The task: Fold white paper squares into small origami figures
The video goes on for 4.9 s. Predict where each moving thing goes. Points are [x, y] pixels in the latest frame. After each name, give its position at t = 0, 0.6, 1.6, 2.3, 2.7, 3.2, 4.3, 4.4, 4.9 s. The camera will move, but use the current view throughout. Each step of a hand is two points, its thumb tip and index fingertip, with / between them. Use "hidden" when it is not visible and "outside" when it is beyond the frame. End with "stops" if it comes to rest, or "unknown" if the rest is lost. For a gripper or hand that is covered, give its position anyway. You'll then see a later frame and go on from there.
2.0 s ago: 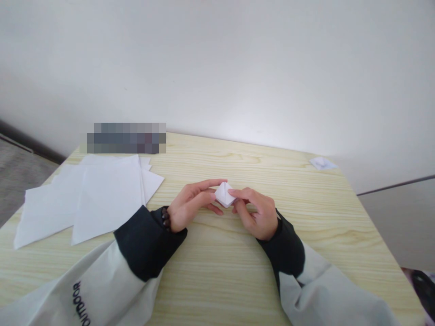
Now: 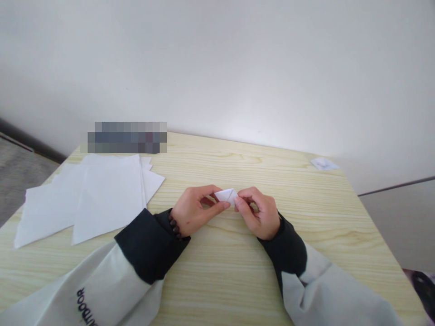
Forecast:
white origami paper boat: [227, 197] [230, 202] [229, 204] [229, 204] [229, 204] [229, 204] [229, 202] [229, 201] [231, 186]
left hand: [231, 203]/[231, 200] [228, 198]/[227, 198] [227, 200]/[228, 199] [227, 200]/[228, 200] [227, 200]/[228, 199] [228, 200]/[229, 200] [227, 198]/[230, 198] [225, 194]/[227, 195] [212, 181]/[210, 181]
right hand: [237, 202]/[237, 204] [234, 203]/[232, 204] [234, 203]/[233, 206] [234, 203]/[233, 206] [233, 204]/[233, 207] [234, 204]/[233, 207] [235, 200]/[232, 200] [239, 197]/[236, 197] [255, 187]/[253, 186]

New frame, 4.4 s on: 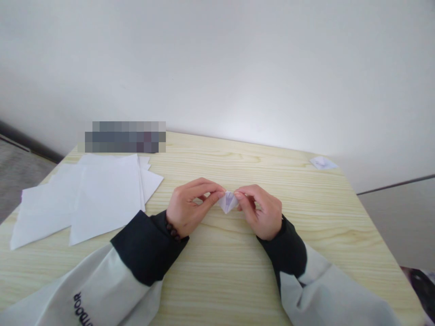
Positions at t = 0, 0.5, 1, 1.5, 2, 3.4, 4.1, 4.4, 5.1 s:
white origami paper boat: [228, 201] [230, 186] [229, 189] [225, 192] [226, 194] [228, 194] [228, 195] [228, 198] [227, 194]
left hand: [224, 194]/[226, 195] [211, 181]/[208, 181] [226, 200]/[221, 198] [225, 198]/[220, 198] [225, 197]/[219, 194] [225, 198]/[230, 191] [227, 197]/[230, 195] [226, 199]/[231, 199] [222, 195]/[227, 193]
right hand: [238, 196]/[235, 196] [255, 186]/[252, 186] [246, 190]/[246, 188] [232, 202]/[230, 197] [233, 198]/[233, 196] [237, 198]/[235, 192] [235, 199]/[230, 196] [234, 201]/[229, 199] [236, 198]/[231, 197]

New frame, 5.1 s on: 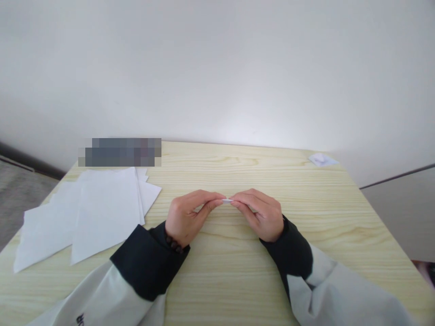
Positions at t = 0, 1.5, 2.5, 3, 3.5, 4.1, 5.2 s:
right hand: [236, 203]/[231, 203] [239, 201]/[233, 197] [238, 203]/[232, 202] [242, 200]/[235, 201] [238, 200]/[234, 202] [238, 205]/[231, 205] [227, 206]/[223, 200]

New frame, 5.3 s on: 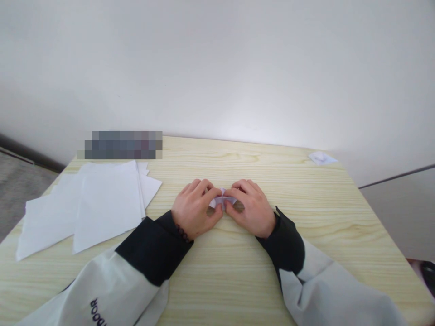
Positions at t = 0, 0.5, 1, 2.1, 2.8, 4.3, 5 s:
right hand: [226, 202]/[223, 197] [231, 198]/[228, 195] [230, 199]/[226, 196] [227, 206]/[222, 199] [228, 205]/[224, 200] [235, 202]/[231, 190] [242, 196]/[239, 193]

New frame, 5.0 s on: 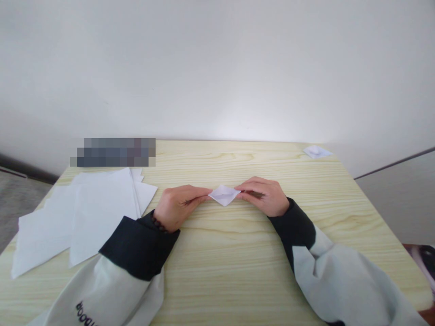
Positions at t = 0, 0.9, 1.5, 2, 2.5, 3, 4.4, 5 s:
white origami paper boat: [224, 195] [222, 196] [222, 198] [219, 199] [217, 204] [222, 196] [322, 167] [322, 167]
left hand: [210, 197]/[214, 195] [213, 199]/[211, 190] [209, 199]/[214, 197] [214, 206]/[220, 189] [218, 208]/[218, 199] [215, 204]/[212, 192] [221, 191]/[225, 187] [186, 210]/[188, 194]
right hand: [238, 195]/[235, 192] [232, 202]/[230, 192] [236, 198]/[227, 195] [234, 200]/[224, 196] [228, 207]/[222, 200] [235, 194]/[231, 188] [336, 165]/[341, 160] [230, 188]/[226, 188]

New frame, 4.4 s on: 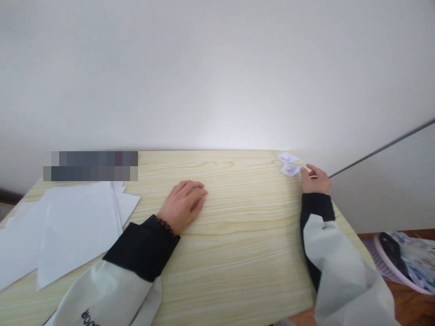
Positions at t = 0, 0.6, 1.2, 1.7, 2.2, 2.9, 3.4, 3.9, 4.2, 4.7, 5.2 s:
white paper sheet: [80, 228] [80, 228] [76, 225] [76, 221] [197, 194] [201, 209] [205, 200] [204, 202] [205, 200] [204, 204] [203, 204]
left hand: [203, 197]/[208, 194] [169, 219]/[172, 203] [100, 244]/[111, 237] [48, 243]/[56, 234] [173, 180]/[169, 175] [191, 198]/[181, 174] [198, 195]/[199, 190] [174, 178]/[194, 183] [199, 195]/[193, 185] [196, 191]/[195, 190] [197, 192]/[196, 190]
right hand: [302, 169]/[306, 165] [212, 194]/[208, 195] [209, 194]/[205, 194] [209, 195]/[205, 195] [214, 189]/[213, 183] [212, 200]/[212, 200] [216, 194]/[210, 185] [224, 191]/[211, 196] [222, 190]/[212, 180] [216, 193]/[211, 188] [212, 196]/[211, 192]

